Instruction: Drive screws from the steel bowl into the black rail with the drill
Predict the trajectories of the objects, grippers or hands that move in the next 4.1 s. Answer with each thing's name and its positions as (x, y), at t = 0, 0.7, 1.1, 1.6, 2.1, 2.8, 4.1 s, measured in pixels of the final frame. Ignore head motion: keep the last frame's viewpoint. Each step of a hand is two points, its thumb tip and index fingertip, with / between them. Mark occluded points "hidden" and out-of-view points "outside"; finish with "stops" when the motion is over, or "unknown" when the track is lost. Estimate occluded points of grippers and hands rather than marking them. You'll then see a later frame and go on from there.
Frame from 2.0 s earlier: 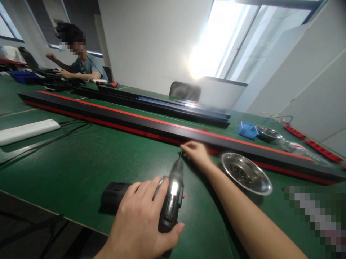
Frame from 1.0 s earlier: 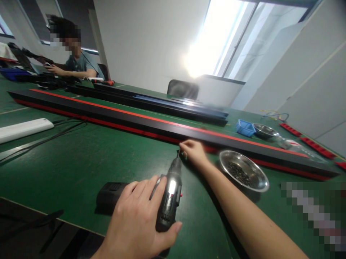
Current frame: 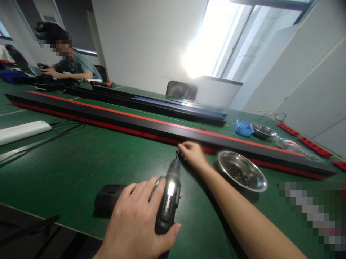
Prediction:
black cordless drill: (168, 196) (169, 183) (168, 180) (168, 184) (169, 195) (170, 194) (170, 181)
left hand: (174, 218)/(168, 181) (177, 197)/(170, 169) (175, 195)/(169, 168) (175, 201)/(170, 171) (173, 216)/(169, 179) (173, 216)/(169, 180) (175, 194)/(170, 168)
right hand: (179, 145)/(178, 148) (210, 149)/(213, 154) (228, 167)/(231, 167) (230, 166)/(228, 167) (214, 146)/(212, 148) (181, 145)/(179, 148) unknown

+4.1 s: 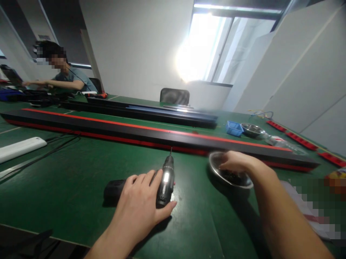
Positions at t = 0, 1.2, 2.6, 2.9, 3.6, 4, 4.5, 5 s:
black cordless drill: (164, 186) (163, 203) (163, 204) (164, 204) (163, 203) (163, 203) (163, 203) (163, 195)
left hand: (170, 198)/(164, 173) (165, 225)/(162, 188) (166, 226)/(163, 189) (165, 226)/(162, 189) (164, 225)/(162, 189) (163, 226)/(161, 190) (163, 224)/(162, 189) (164, 212)/(163, 183)

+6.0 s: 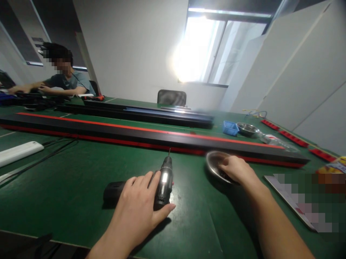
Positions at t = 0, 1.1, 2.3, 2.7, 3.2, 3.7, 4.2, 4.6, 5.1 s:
black cordless drill: (163, 186) (162, 205) (162, 205) (162, 205) (162, 205) (163, 189) (163, 185) (164, 191) (163, 206)
left hand: (169, 202)/(163, 175) (162, 226)/(160, 192) (161, 225)/(159, 192) (161, 225)/(160, 192) (161, 226)/(161, 191) (168, 203)/(163, 178) (169, 199)/(163, 175) (168, 210)/(163, 179) (165, 227)/(161, 191)
right hand: (221, 166)/(220, 167) (174, 151)/(173, 154) (174, 150)/(172, 154) (172, 152)/(171, 156) (174, 152)/(171, 155) (205, 150)/(209, 156) (218, 170)/(217, 167) (218, 170)/(219, 169) (190, 148)/(190, 151)

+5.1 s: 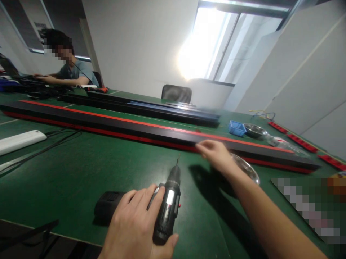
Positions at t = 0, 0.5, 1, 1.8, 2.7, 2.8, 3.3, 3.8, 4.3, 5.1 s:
black cordless drill: (168, 204) (168, 205) (168, 207) (169, 204) (170, 182) (170, 183) (169, 187) (168, 201) stops
left hand: (170, 226)/(166, 190) (167, 228)/(165, 192) (167, 231)/(166, 192) (173, 227)/(167, 190) (173, 194)/(168, 171) (174, 195)/(169, 172) (173, 204)/(168, 175) (167, 220)/(168, 186) stops
right hand: (196, 146)/(196, 149) (180, 150)/(180, 153) (180, 152)/(180, 155) (183, 149)/(180, 153) (221, 167)/(223, 167) (221, 169)/(222, 169) (227, 169)/(224, 170) (201, 151)/(200, 152) (184, 149)/(183, 149) (181, 150)/(181, 151)

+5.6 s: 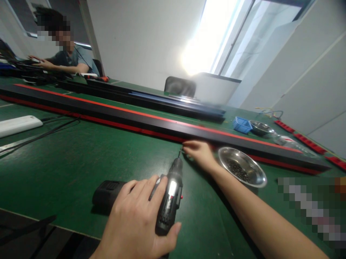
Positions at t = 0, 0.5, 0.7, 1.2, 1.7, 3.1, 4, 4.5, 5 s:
black cordless drill: (170, 196) (169, 197) (169, 197) (171, 180) (169, 177) (166, 193) stops
left hand: (170, 217)/(168, 181) (169, 216)/(169, 181) (169, 216)/(169, 181) (176, 196)/(170, 167) (176, 191)/(169, 165) (169, 212)/(166, 179) stops
right hand: (183, 149)/(182, 145) (184, 150)/(181, 145) (185, 151)/(179, 145) (215, 147)/(212, 149) (225, 165)/(226, 164) (204, 146)/(203, 149) (180, 143)/(179, 147) (181, 142)/(180, 148) (180, 143)/(177, 147)

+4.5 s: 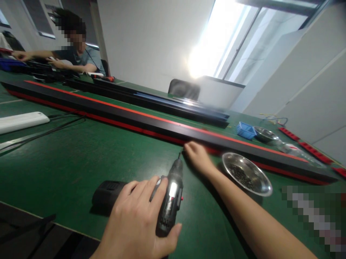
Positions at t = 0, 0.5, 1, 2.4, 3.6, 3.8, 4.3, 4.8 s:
black cordless drill: (170, 197) (170, 198) (170, 197) (172, 179) (172, 180) (172, 182) (171, 201) (171, 202)
left hand: (172, 217)/(169, 182) (171, 216)/(169, 182) (171, 216)/(169, 183) (180, 197)/(173, 168) (181, 199)/(173, 170) (180, 204)/(174, 172) (169, 222)/(171, 187) (169, 222)/(172, 187)
right hand: (185, 145)/(183, 150) (183, 145)/(180, 149) (183, 145)/(179, 150) (228, 152)/(233, 158) (226, 158)/(226, 160) (206, 149)/(204, 153) (188, 145)/(188, 149) (187, 149)/(186, 149)

